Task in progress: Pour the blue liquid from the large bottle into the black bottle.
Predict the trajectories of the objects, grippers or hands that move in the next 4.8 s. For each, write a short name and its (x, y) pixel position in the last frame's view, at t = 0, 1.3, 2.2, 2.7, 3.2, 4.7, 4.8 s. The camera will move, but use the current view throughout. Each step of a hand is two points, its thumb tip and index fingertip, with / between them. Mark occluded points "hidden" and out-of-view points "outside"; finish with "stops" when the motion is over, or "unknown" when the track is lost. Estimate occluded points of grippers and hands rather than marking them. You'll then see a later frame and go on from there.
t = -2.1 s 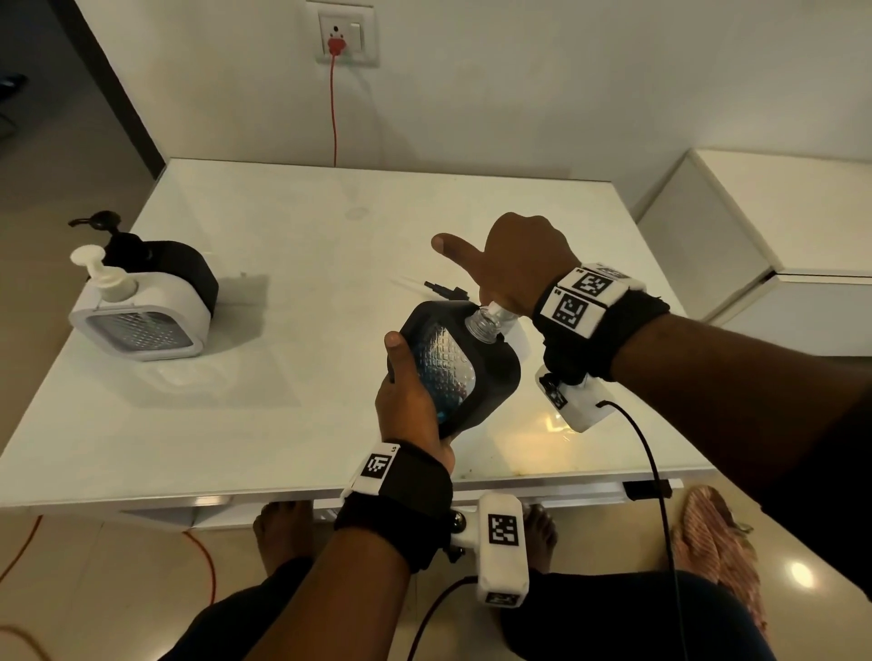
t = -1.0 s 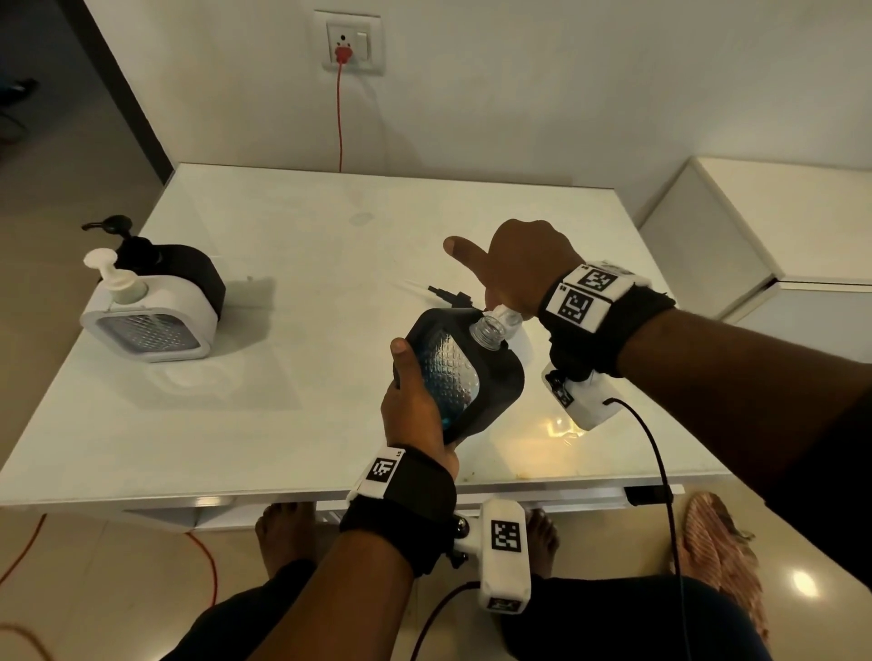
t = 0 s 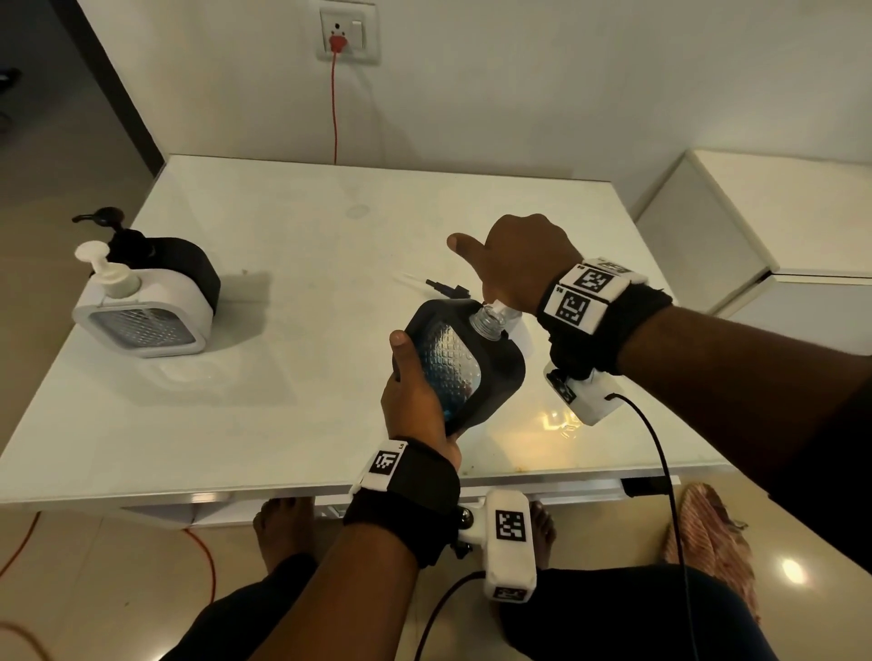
right hand: (449, 235)/(494, 279) (447, 234)/(497, 280) (446, 230)/(494, 274) (443, 232)/(500, 271) (445, 226)/(494, 276) (466, 240)/(498, 272) (475, 249)/(496, 267)

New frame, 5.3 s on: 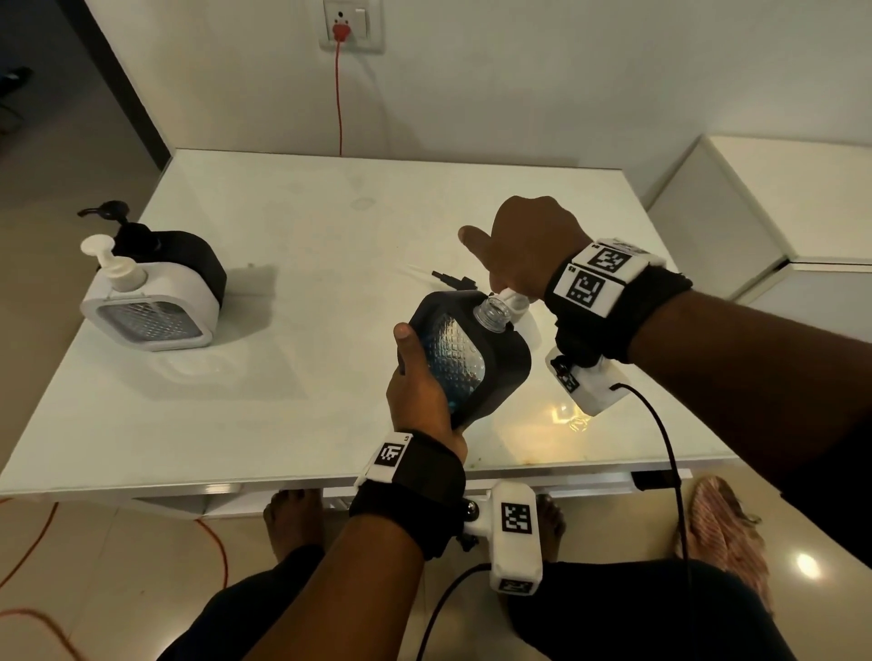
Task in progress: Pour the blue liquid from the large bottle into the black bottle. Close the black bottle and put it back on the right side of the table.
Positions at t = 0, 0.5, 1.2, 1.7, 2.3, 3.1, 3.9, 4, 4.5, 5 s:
black square bottle with clear window: (469, 356) (469, 358) (471, 357) (454, 358) (428, 352) (421, 351) (342, 317) (337, 316) (342, 310) (350, 317)
large translucent pump bottle: (531, 334) (531, 334) (531, 334) (531, 334) (505, 345) (539, 289) (442, 271) stops
black pump cap with tube: (455, 282) (455, 282) (455, 282) (455, 282) (455, 282) (455, 282) (436, 275) (435, 275) (420, 294) (416, 204)
left hand: (403, 326)/(437, 337) (403, 329)/(439, 339) (404, 328)/(440, 337) (390, 332)/(433, 334) (365, 338)/(413, 323) (354, 334)/(408, 322) (261, 303)/(328, 283) (257, 303)/(322, 283) (257, 309)/(314, 288) (260, 313)/(318, 293)
right hand: (463, 230)/(499, 263) (454, 211)/(501, 266) (456, 190)/(498, 268) (527, 235)/(515, 254) (508, 373)/(494, 310) (540, 305)/(547, 237) (441, 287)/(447, 278) (443, 281)/(450, 279) (409, 294)/(424, 292) (416, 207)/(409, 197)

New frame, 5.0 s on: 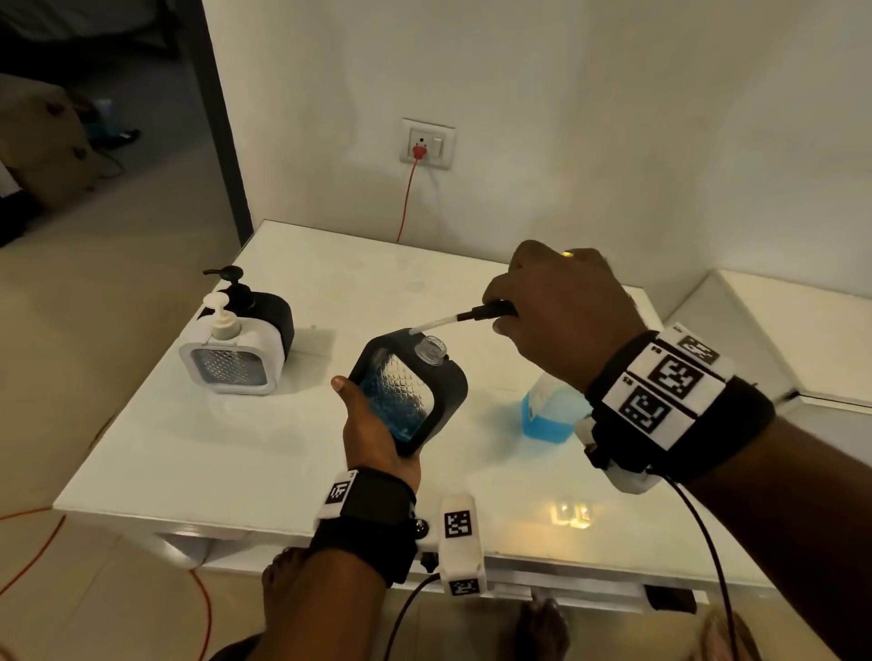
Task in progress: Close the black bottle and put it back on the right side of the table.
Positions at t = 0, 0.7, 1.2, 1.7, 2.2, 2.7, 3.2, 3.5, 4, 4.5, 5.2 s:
black square bottle with clear window: (407, 390) (438, 386) (439, 376) (480, 376) (494, 415) (498, 418) (504, 421) (506, 423) (511, 426) (513, 424) (495, 414)
black pump cap with tube: (493, 311) (481, 341) (470, 314) (498, 318) (499, 363) (496, 360) (508, 363) (506, 367) (515, 370) (525, 372) (504, 358)
left hand: (336, 376)/(380, 364) (371, 377)/(411, 361) (371, 388)/(405, 362) (432, 360)/(419, 343) (493, 413)/(468, 376) (495, 404)/(470, 377) (501, 402)/(475, 375) (505, 406)/(480, 379) (515, 409)/(483, 384) (516, 415)/(484, 385) (505, 408)/(471, 378)
right hand: (492, 313)/(485, 303) (492, 334)/(468, 322) (500, 316)/(530, 284) (502, 395)/(511, 356) (508, 398)/(499, 350) (504, 382)/(490, 354) (501, 387)/(502, 352) (510, 384)/(498, 354) (515, 386)/(496, 365) (520, 395)/(507, 367) (492, 380)/(493, 363)

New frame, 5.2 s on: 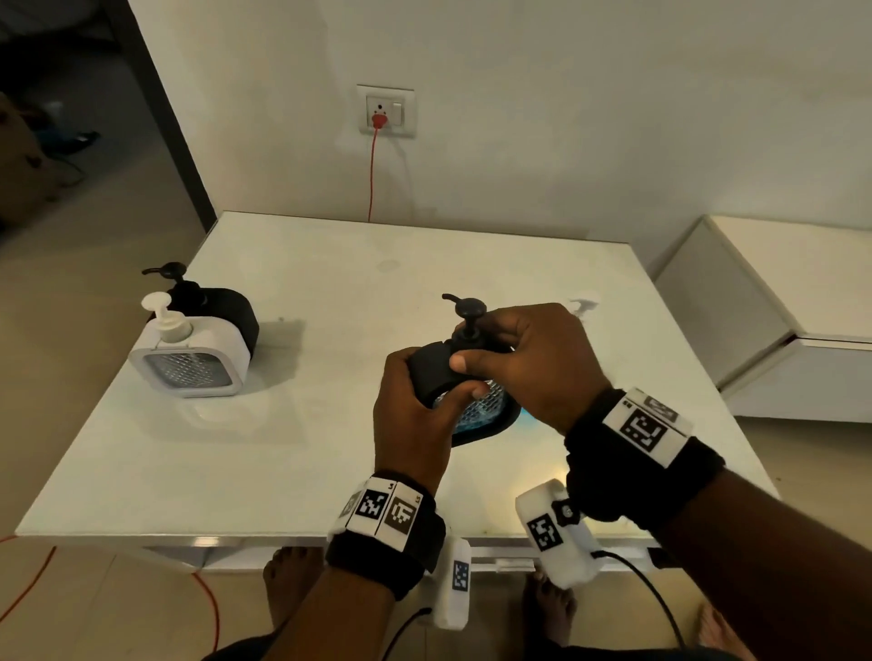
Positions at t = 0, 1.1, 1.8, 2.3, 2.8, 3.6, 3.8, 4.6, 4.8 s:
black square bottle with clear window: (466, 391) (481, 406) (465, 381) (474, 375) (541, 390) (657, 406) (664, 407) (673, 372) (676, 352)
black pump cap with tube: (469, 331) (483, 343) (459, 332) (489, 334) (563, 352) (683, 369) (690, 374) (706, 345) (707, 322)
left hand: (476, 385)/(437, 356) (485, 400)/(455, 368) (479, 375)/(438, 354) (507, 416)/(462, 365) (562, 434)/(528, 376) (633, 457)/(623, 418) (631, 448)/(623, 421) (617, 450)/(620, 439) (616, 455)/(617, 445)
right hand: (456, 356)/(457, 337) (482, 361)/(461, 344) (482, 345)/(499, 319) (445, 415)/(466, 321) (542, 426)/(538, 338) (656, 426)/(661, 367) (675, 434)/(661, 351) (709, 378)/(711, 348) (719, 352)/(716, 326)

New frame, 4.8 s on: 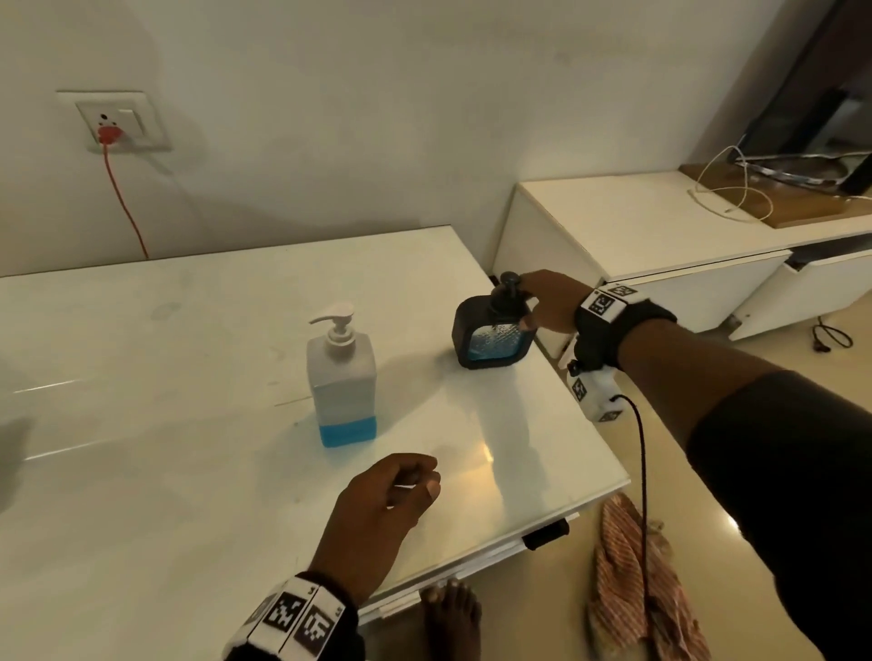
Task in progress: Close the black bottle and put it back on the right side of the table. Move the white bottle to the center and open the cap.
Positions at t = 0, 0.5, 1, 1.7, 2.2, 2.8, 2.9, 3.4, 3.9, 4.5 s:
black square bottle with clear window: (492, 331) (483, 315) stops
black pump cap with tube: (507, 296) (496, 278) stops
white square pump bottle: outside outside outside outside outside outside outside (100, 512) (204, 509) (236, 502)
left hand: (430, 474)/(431, 461) (428, 476)/(429, 467) (402, 470)/(406, 459) outside outside outside outside outside (165, 537)/(105, 504) (220, 520)/(148, 485)
right hand: (523, 323)/(519, 297) (511, 307)/(504, 279) (524, 333)/(536, 289) (106, 518)/(161, 522) outside outside outside (60, 544)/(21, 492) (151, 514)/(127, 471) (153, 472)/(182, 443)

